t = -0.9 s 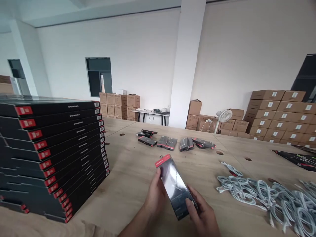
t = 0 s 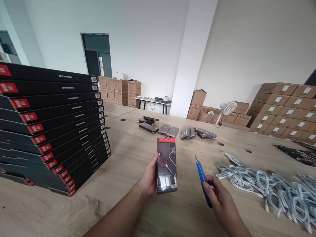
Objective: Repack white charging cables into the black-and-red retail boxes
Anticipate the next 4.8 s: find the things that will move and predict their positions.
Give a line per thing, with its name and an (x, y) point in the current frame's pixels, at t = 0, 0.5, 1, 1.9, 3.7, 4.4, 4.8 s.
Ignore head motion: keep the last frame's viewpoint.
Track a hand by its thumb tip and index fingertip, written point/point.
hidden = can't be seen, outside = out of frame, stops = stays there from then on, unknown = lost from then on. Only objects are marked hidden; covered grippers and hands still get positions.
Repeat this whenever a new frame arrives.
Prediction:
black-and-red retail box: (167, 165) (169, 166) (169, 167) (180, 181) (178, 182) (170, 159) (171, 161)
blue utility knife: (203, 181) (187, 187) (187, 187) (207, 172) (193, 182) (183, 182) (184, 179)
left hand: (159, 151)/(173, 156) (161, 151)/(177, 160) (161, 152)/(177, 161) (172, 160)/(187, 177) (169, 158)/(183, 181) (165, 153)/(173, 152) (179, 163)/(178, 160)
right hand: (202, 183)/(199, 182) (193, 194)/(189, 186) (191, 195)/(187, 186) (207, 180)/(207, 175) (196, 191)/(196, 182) (184, 190)/(181, 190) (184, 184)/(183, 180)

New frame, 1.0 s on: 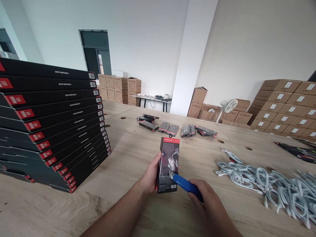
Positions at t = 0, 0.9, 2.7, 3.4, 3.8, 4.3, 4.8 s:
black-and-red retail box: (168, 165) (180, 179) (178, 180) (169, 157) (170, 159) (178, 175) (187, 188)
blue utility knife: (187, 185) (207, 169) (192, 180) (183, 180) (183, 177) (204, 178) (206, 175)
left hand: (161, 150)/(177, 159) (172, 158)/(187, 175) (169, 155)/(183, 178) (164, 151)/(172, 150) (178, 161)/(177, 158) (174, 160)/(182, 166) (183, 165)/(193, 179)
right hand: (191, 192)/(187, 184) (207, 177)/(206, 172) (196, 189)/(195, 180) (183, 187)/(181, 187) (183, 181)/(182, 177) (206, 182)/(205, 180) (189, 185)/(199, 194)

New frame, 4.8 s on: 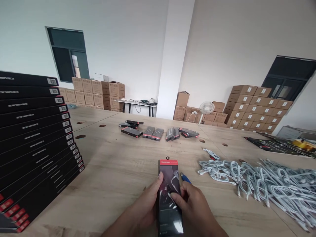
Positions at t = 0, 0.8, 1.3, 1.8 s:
black-and-red retail box: (169, 197) (167, 202) (170, 204) (167, 207)
blue utility knife: (186, 180) (199, 198) stops
left hand: (165, 173)/(175, 186) (163, 204)/(175, 201) (175, 184)/(172, 193) (181, 196)/(179, 181)
right hand: (172, 194)/(182, 201) (208, 170)/(213, 185) (169, 203)/(162, 200) (170, 200)/(164, 204)

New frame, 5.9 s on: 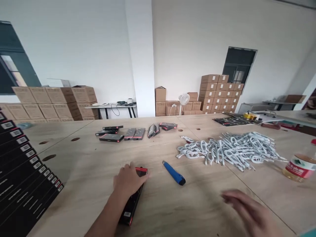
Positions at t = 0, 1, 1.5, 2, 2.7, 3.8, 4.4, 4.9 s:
black-and-red retail box: (133, 196) (125, 180) (130, 180) (129, 179) (131, 176) (123, 181) (117, 186) (114, 193)
left hand: (148, 172)/(135, 164) (141, 185)/(149, 169) (146, 189)/(155, 171) (143, 189)/(153, 170) (146, 182)/(155, 169) (142, 180)/(147, 165) (137, 179)/(141, 162) (137, 186)/(142, 168)

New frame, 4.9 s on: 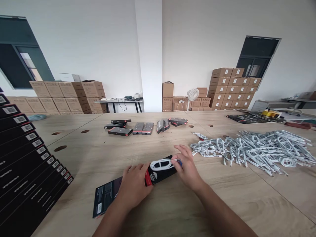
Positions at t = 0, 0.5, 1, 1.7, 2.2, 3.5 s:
black-and-red retail box: (123, 189) (127, 183) (143, 179) (148, 184) (148, 179) (161, 188)
left hand: (148, 183)/(153, 164) (149, 176)/(150, 156) (158, 179)/(161, 153) (163, 186)/(163, 171) (149, 165)/(137, 155) (147, 177)/(157, 176)
right hand: (174, 158)/(174, 160) (180, 153)/(177, 146) (165, 165)/(160, 161) (167, 169)/(170, 169) (156, 185)/(162, 156) (171, 173)/(166, 173)

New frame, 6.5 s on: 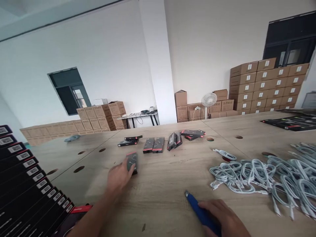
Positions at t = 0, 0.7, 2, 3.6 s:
black-and-red retail box: (131, 163) (131, 210) (143, 202) (152, 232)
blue utility knife: hidden (206, 202) (176, 213) (173, 221)
left hand: (136, 162)/(130, 156) (124, 196)/(145, 186) (134, 192)/(153, 194) (146, 193)/(165, 225)

